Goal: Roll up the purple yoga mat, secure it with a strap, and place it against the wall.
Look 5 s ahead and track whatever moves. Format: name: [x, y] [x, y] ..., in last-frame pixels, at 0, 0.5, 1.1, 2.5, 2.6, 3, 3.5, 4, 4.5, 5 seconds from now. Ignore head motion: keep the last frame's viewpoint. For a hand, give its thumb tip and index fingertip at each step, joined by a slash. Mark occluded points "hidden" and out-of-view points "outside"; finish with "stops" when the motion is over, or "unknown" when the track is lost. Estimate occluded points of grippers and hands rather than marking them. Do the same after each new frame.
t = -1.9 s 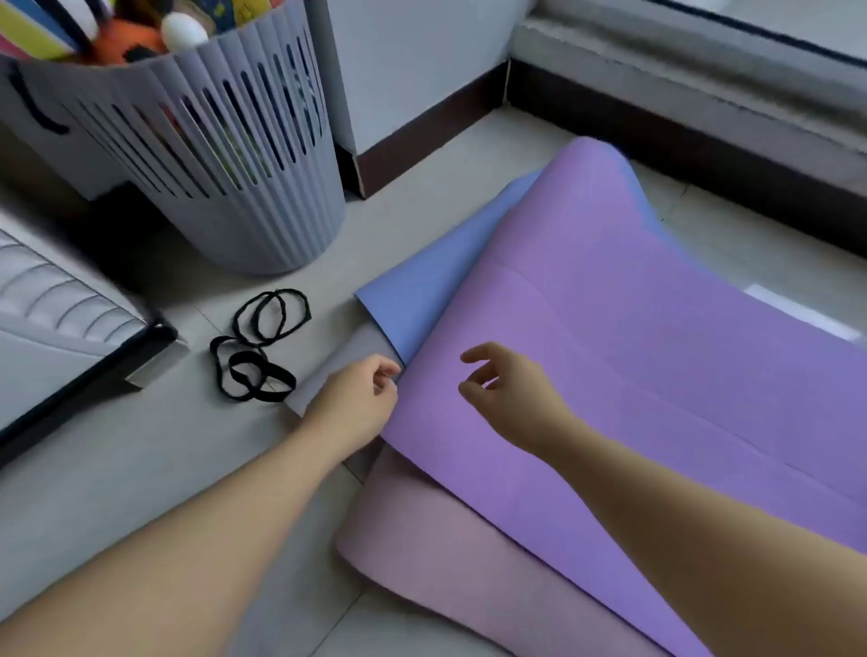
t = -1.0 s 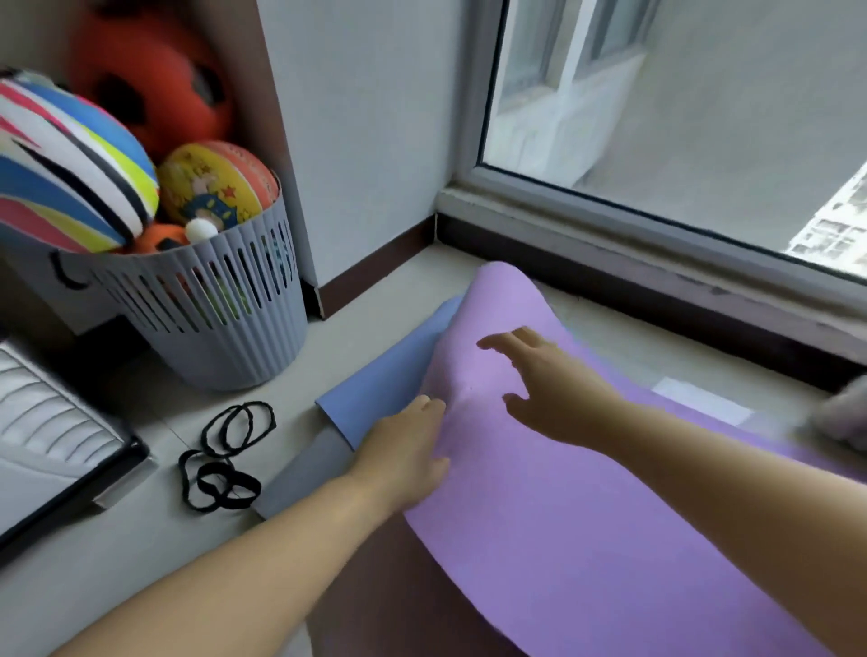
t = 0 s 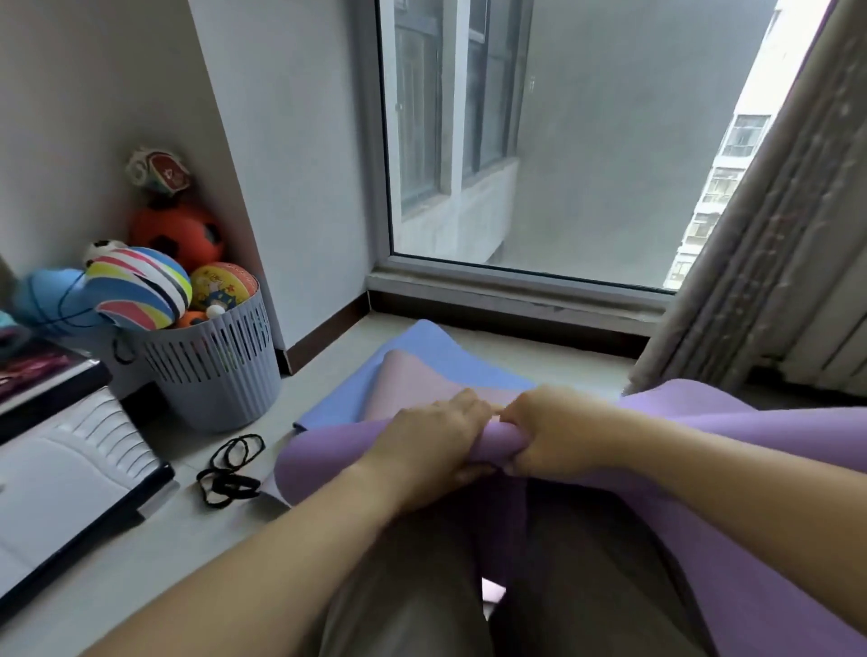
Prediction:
purple yoga mat: [677, 515] [561, 378] [408, 413] [498, 495] [496, 502] [494, 507] [490, 488] [487, 477] [474, 486] [465, 474]
left hand: [495, 454]/[499, 399] [326, 297]/[333, 298] [245, 355]/[261, 363] [426, 549]/[422, 540] [425, 553]/[426, 536] [427, 601]/[421, 556] [431, 516]/[442, 502] [429, 499]/[429, 516] [434, 514]/[434, 467] [415, 499]/[427, 449]
right hand: [498, 457]/[505, 443] [456, 400]/[480, 392] [413, 387]/[422, 370] [472, 571]/[508, 543] [468, 571]/[512, 548] [474, 546]/[519, 547] [489, 532]/[491, 522] [490, 540]/[491, 503] [477, 506]/[474, 468] [469, 495]/[465, 452]

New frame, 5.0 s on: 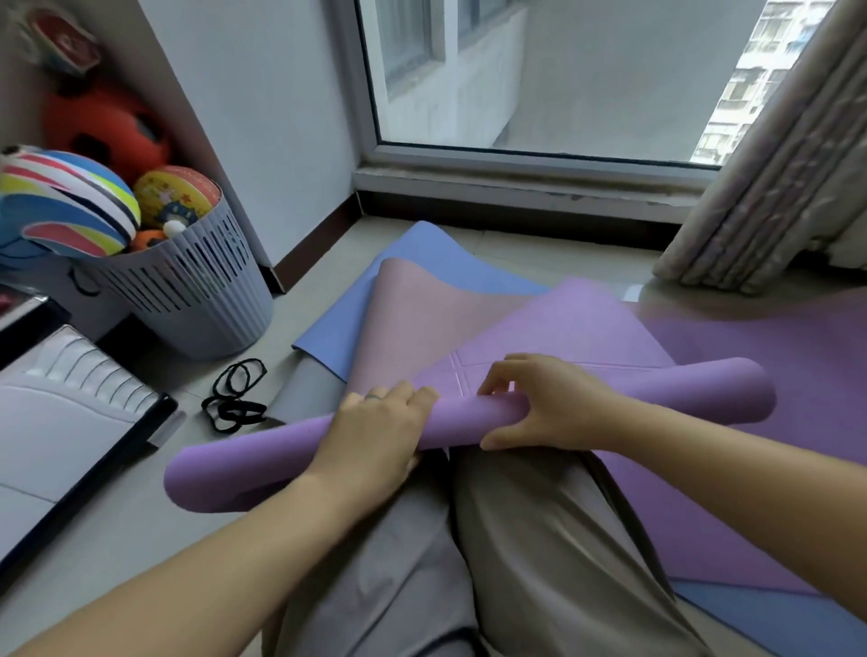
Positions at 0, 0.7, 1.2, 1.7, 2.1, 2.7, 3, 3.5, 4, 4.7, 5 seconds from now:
purple yoga mat: [474, 406] [473, 383] [485, 458] [473, 458] [473, 454] [470, 320] [417, 121] [455, 388] [494, 480] [489, 448] [502, 429]
left hand: [416, 441]/[427, 384] [388, 408]/[421, 357] [425, 511]/[439, 472] [427, 502]/[431, 467] [427, 481]/[443, 451] [409, 301]/[437, 281] outside [388, 393]/[423, 361] [438, 527]/[482, 481] [437, 469]/[470, 412] [441, 454]/[477, 385]
right hand: [480, 438]/[474, 386] [524, 417]/[504, 367] [535, 536]/[526, 475] [508, 519]/[504, 456] [491, 487]/[490, 432] [481, 328]/[484, 283] [437, 87]/[442, 6] [487, 418]/[466, 363] [537, 549]/[511, 479] [516, 496]/[495, 423] [512, 459]/[508, 405]

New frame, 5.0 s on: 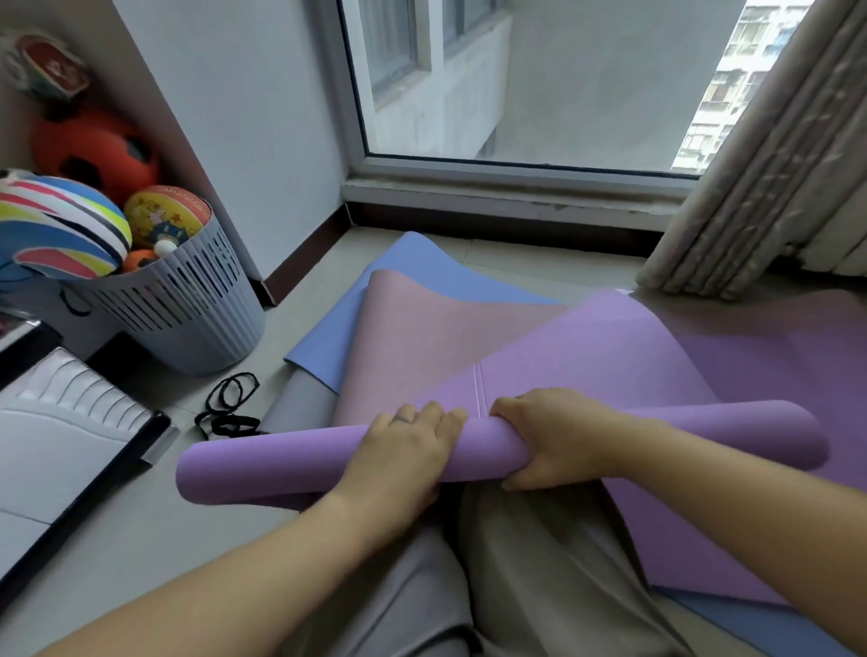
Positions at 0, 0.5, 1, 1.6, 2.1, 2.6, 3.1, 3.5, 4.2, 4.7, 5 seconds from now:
purple yoga mat: [485, 444] [480, 424] [496, 360] [287, 282] [80, 372] [325, 402] [327, 461] [348, 407] [420, 472] [403, 433] [423, 471]
left hand: [429, 469]/[462, 402] [431, 441]/[463, 378] [376, 432]/[408, 360] [118, 379]/[123, 287] outside [246, 463]/[264, 383] [271, 490]/[299, 420] [286, 476]/[317, 381] [379, 529]/[402, 461] [368, 453]/[384, 375] [384, 499]/[410, 419]
right hand: [494, 473]/[491, 421] [501, 448]/[493, 396] [671, 273]/[692, 340] [428, 192]/[402, 202] [307, 221]/[286, 235] [459, 284]/[534, 281] [366, 467]/[334, 421] [394, 405]/[364, 370] [471, 494]/[447, 442] [449, 439]/[423, 399] [471, 497]/[444, 443]

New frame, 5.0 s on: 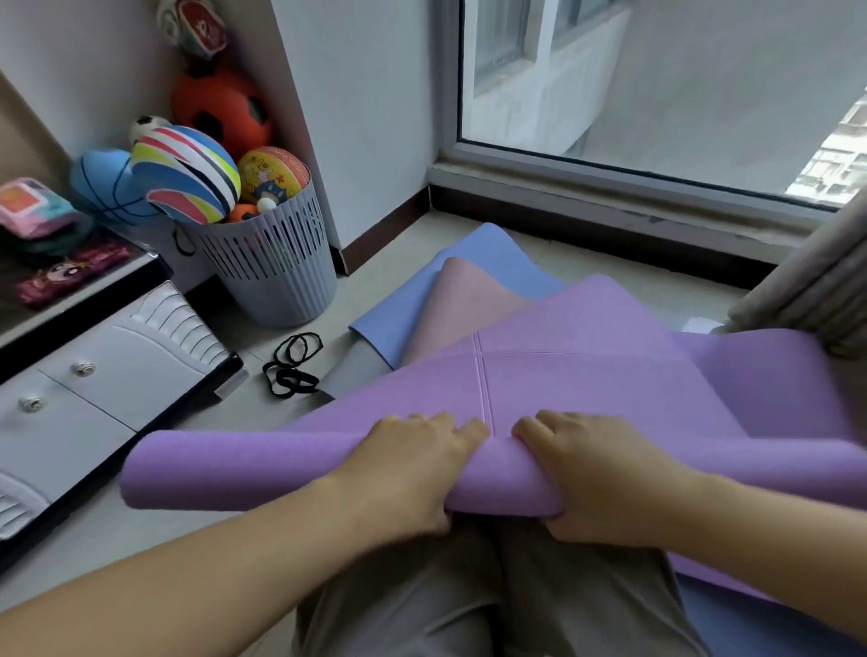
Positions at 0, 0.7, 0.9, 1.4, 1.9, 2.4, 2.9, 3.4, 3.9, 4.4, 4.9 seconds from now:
purple yoga mat: [494, 467] [482, 458] [484, 451] [498, 514] [502, 487] [498, 458] [514, 460] [517, 492] [514, 469] [513, 441] [531, 493]
left hand: [451, 485]/[488, 413] [453, 484]/[477, 402] [460, 476]/[474, 395] [474, 541]/[488, 461] [463, 518]/[495, 429] [471, 480]/[498, 394] [484, 483]/[514, 396] [492, 528]/[514, 423] [483, 495]/[507, 405] [473, 466]/[502, 380] [501, 524]/[528, 436]
right hand: [541, 505]/[519, 444] [507, 510]/[495, 433] [507, 476]/[497, 429] [509, 554]/[508, 485] [510, 538]/[500, 458] [510, 500]/[503, 428] [548, 490]/[543, 431] [521, 553]/[513, 466] [519, 521]/[515, 440] [524, 484]/[521, 412] [555, 564]/[533, 446]

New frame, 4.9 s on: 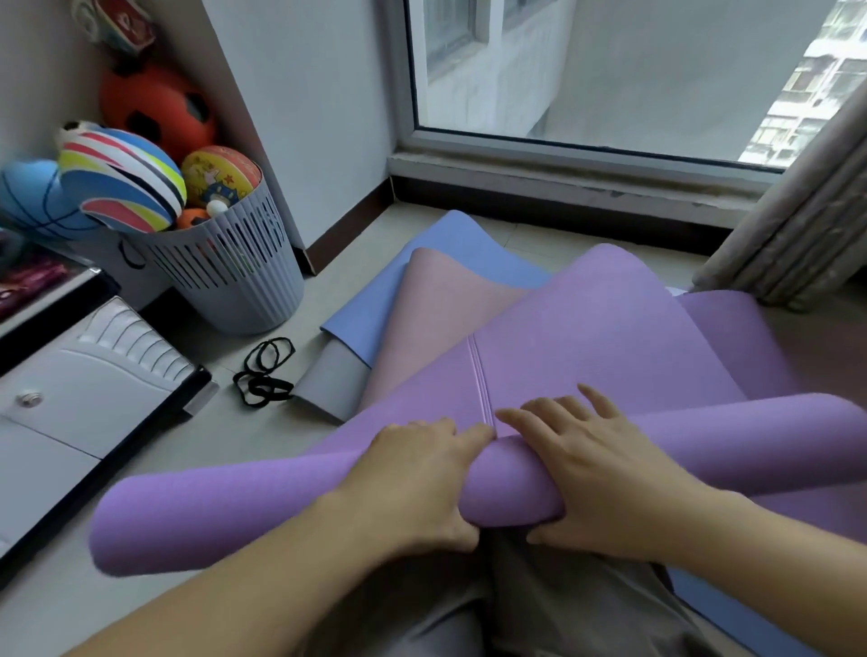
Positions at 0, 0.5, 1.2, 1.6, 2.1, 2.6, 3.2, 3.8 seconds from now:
purple yoga mat: [504, 477] [483, 440] [508, 497] [493, 458] [488, 433] [468, 418] [448, 453] [453, 419]
left hand: [476, 512]/[497, 420] [463, 470]/[481, 377] [482, 528]/[510, 437] [480, 502]/[487, 406] [445, 466]/[476, 369] [420, 450]/[462, 339] [411, 500]/[432, 390] [419, 473]/[422, 349]
right hand: [532, 546]/[503, 430] [519, 489]/[492, 385] [534, 555]/[507, 451] [514, 513]/[496, 421] [513, 466]/[490, 392] [494, 461]/[470, 374] [486, 502]/[455, 412] [497, 463]/[468, 382]

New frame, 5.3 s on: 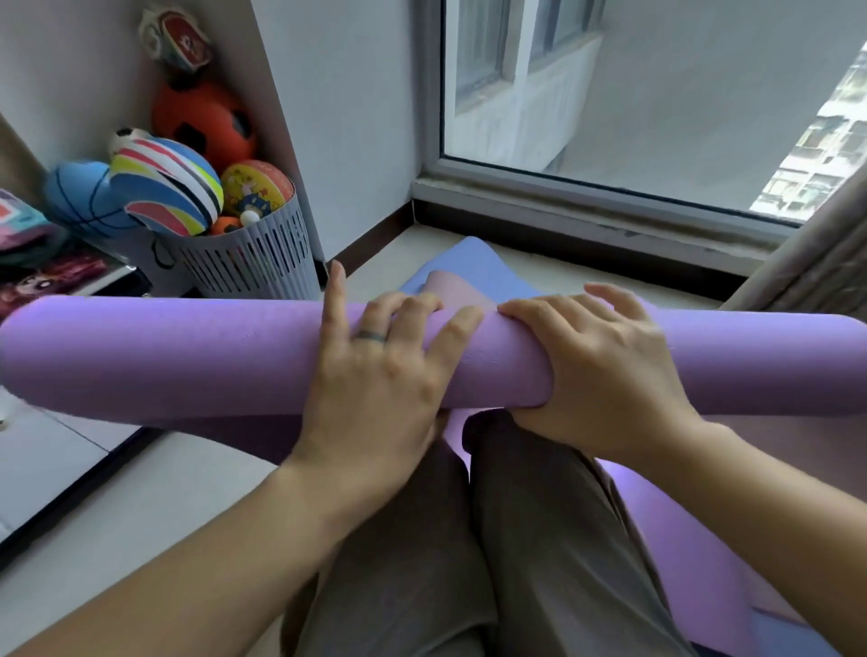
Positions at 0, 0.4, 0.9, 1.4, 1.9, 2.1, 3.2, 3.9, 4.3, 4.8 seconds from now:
purple yoga mat: [499, 359] [491, 514] [491, 469] [481, 436] [494, 524] [482, 503] [473, 412] [462, 477] [450, 467] [471, 496]
left hand: [436, 402]/[458, 304] [459, 553]/[477, 432] [457, 515]/[462, 403] [465, 470]/[467, 364] [470, 577]/[484, 452] [471, 551]/[484, 452] [438, 451]/[472, 325] [413, 526]/[437, 402] [420, 509]/[433, 388] [445, 545]/[460, 403]
right hand: [512, 393]/[503, 314] [515, 573]/[481, 464] [504, 526]/[473, 422] [504, 467]/[483, 393] [508, 586]/[481, 459] [505, 565]/[478, 439] [498, 462]/[477, 357] [489, 540]/[458, 424] [498, 519]/[460, 417] [514, 559]/[469, 447]

